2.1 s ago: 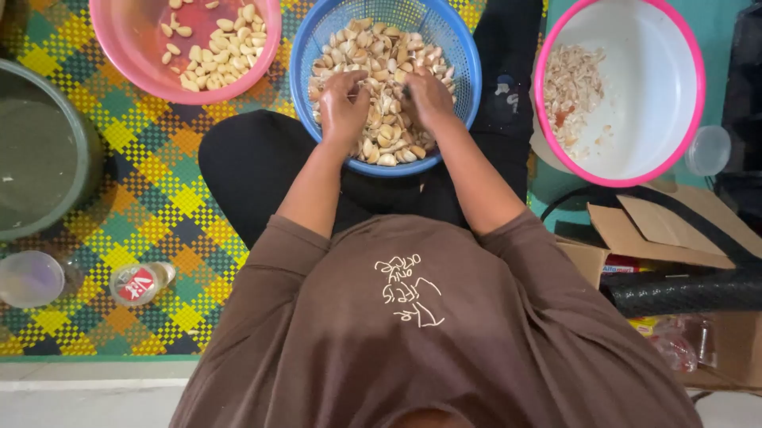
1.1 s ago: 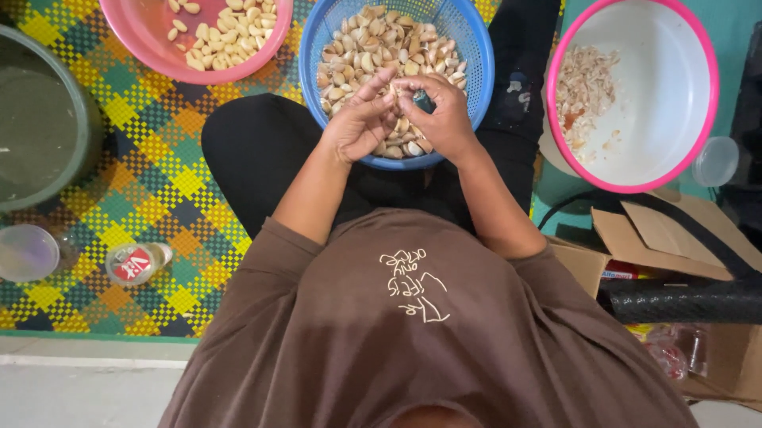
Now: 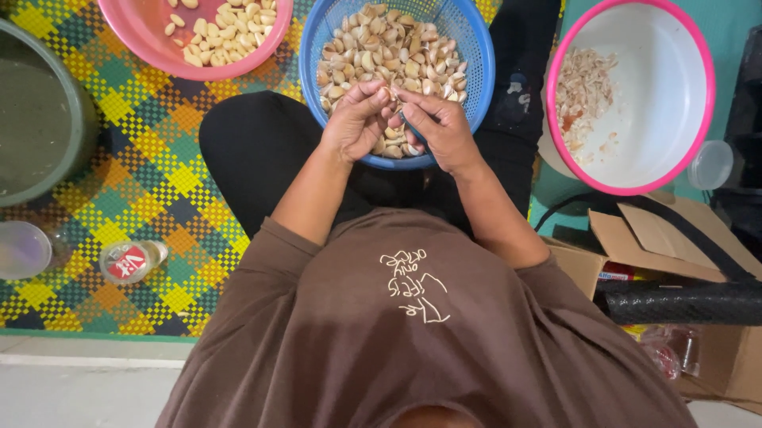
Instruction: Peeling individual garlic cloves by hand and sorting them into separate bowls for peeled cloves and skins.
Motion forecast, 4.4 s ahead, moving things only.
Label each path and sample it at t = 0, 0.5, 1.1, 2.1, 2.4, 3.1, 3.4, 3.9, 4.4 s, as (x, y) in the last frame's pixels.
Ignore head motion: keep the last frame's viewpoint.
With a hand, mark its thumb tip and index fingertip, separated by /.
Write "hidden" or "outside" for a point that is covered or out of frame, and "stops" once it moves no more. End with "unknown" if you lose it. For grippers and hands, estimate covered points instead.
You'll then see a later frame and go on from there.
small teal-handled knife: (413, 128) (415, 130) (425, 122) (434, 118) (437, 117) (429, 124) stops
right hand: (408, 110)/(395, 90) (407, 110)/(395, 94) (400, 112)/(394, 96) (429, 94)/(422, 77) (413, 111)/(407, 89) (406, 118)/(399, 92) (406, 118)/(398, 93) (410, 109)/(402, 91) (404, 112)/(397, 91)

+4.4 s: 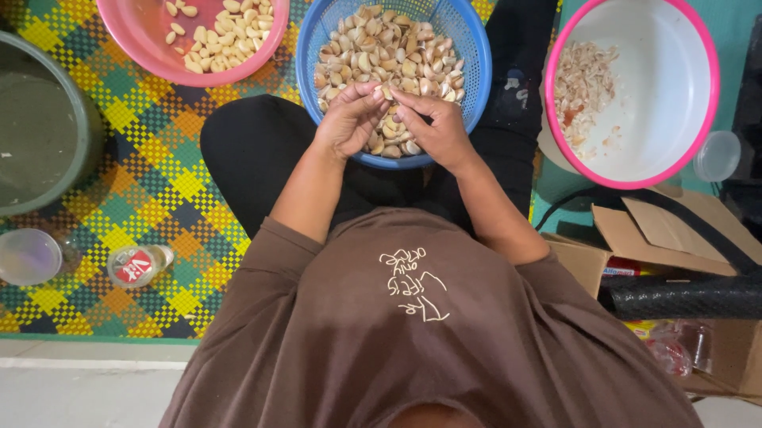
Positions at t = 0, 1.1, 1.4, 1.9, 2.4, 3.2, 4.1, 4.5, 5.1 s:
garlic clove: (385, 93) (392, 101) (389, 94) (390, 95) (392, 100) (396, 104) (385, 90) stops
small teal-handled knife: (425, 119) (444, 103) (440, 111) (426, 117) (446, 103) (436, 108) (427, 117) stops
left hand: (379, 94)/(376, 87) (384, 104)/(393, 89) (379, 98)/(386, 82) (381, 99)/(387, 87) (388, 101)/(390, 86) (390, 105)/(392, 90) (375, 93)/(375, 81) stops
right hand: (399, 110)/(392, 89) (423, 92)/(420, 75) (415, 106)/(407, 82) (402, 112)/(394, 90) (425, 92)/(415, 75) (410, 99)/(401, 82) (405, 112)/(395, 89) stops

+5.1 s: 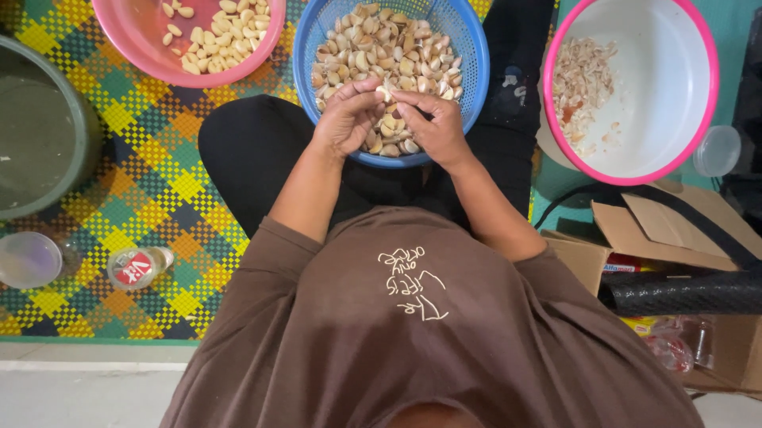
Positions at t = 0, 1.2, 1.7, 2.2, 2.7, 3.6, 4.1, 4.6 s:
small teal-handled knife: (425, 115) (433, 108) (436, 103) (421, 130) (413, 129) (422, 125) (414, 129) (413, 130)
left hand: (374, 97)/(373, 84) (377, 96)/(382, 74) (387, 101)/(383, 79) (391, 103)/(389, 92) (388, 104)/(387, 95) (386, 93)/(385, 75) (376, 89)/(378, 77) (375, 88)/(372, 79)
right hand: (402, 112)/(394, 93) (411, 104)/(402, 87) (415, 97)/(406, 82) (406, 106)/(397, 90) (403, 103)/(394, 88) (419, 93)/(412, 81) (405, 105)/(394, 89) (408, 103)/(395, 86)

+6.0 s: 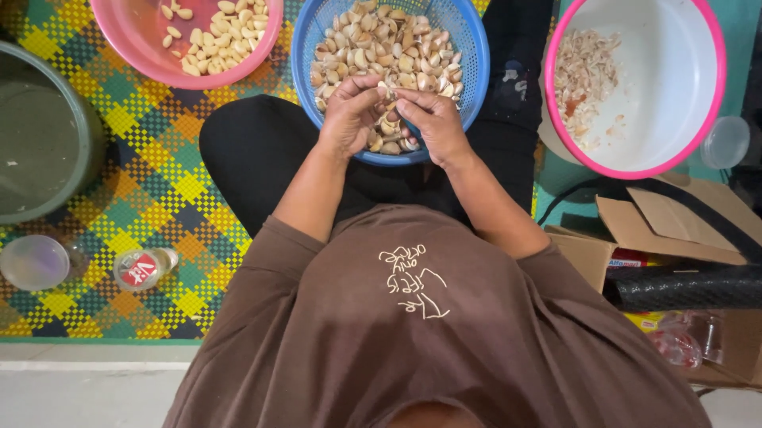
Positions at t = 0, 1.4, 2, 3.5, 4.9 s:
small teal-handled knife: (413, 130) (440, 103) (448, 98) (423, 118) (440, 101)
left hand: (377, 93)/(375, 81) (387, 103)/(391, 86) (379, 93)/(385, 69) (376, 92)/(377, 75) (384, 103)/(391, 85)
right hand: (402, 106)/(393, 91) (417, 99)/(410, 85) (427, 91)/(420, 75) (399, 111)/(392, 85) (420, 91)/(417, 74)

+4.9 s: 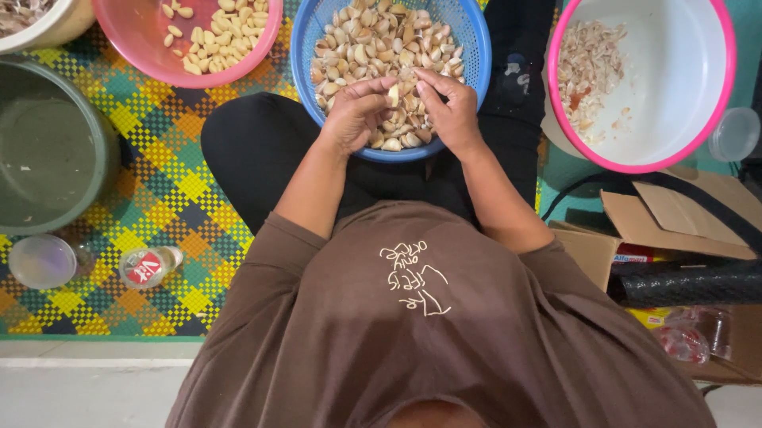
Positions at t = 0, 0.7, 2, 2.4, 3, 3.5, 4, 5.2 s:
small teal-handled knife: (442, 97) (431, 105) (426, 124) (426, 128) (423, 112) (422, 110) (420, 108) (464, 100)
papery garlic skin: hidden hidden hidden hidden hidden hidden (404, 91) (454, 54)
left hand: (385, 100)/(392, 82) (385, 97)/(388, 85) (388, 102)/(391, 91) (379, 93)/(379, 82) (377, 94)/(376, 83) (378, 91)/(376, 84) (379, 93)/(378, 87) (387, 102)/(387, 83)
right hand: (421, 88)/(417, 70) (410, 100)/(404, 82) (414, 102)/(404, 92) (412, 101)/(403, 90) (402, 108)/(397, 91) (401, 106)/(397, 87) (401, 102)/(400, 89) (464, 66)/(455, 56)

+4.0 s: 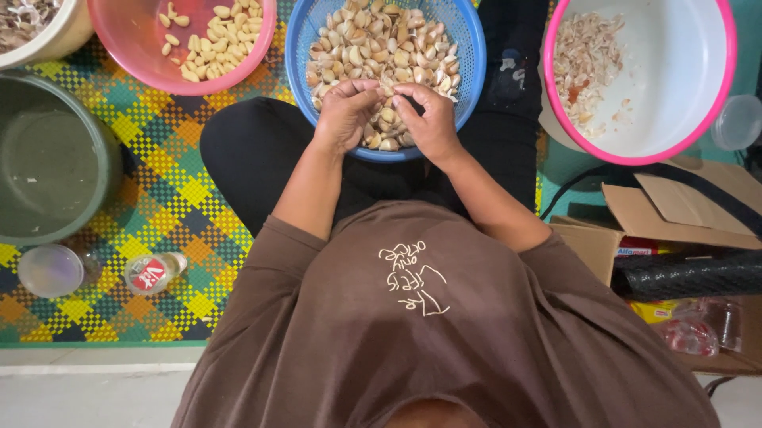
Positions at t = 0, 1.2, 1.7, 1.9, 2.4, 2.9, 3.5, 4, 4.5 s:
small teal-handled knife: (416, 107) (460, 98) (658, 70) (669, 77) (668, 80) (570, 88) (425, 112) (424, 115) (422, 125)
papery garlic skin: (399, 90) (448, 52) (642, 40) (640, 59) hidden hidden hidden hidden hidden
right hand: (396, 102)/(394, 88) (458, 63)/(450, 54) (645, 44)/(635, 54) (660, 61)/(652, 91) (655, 62)/(655, 69) (586, 56)/(582, 31) (403, 112)/(396, 87) (402, 112)/(396, 92) (410, 105)/(398, 93)

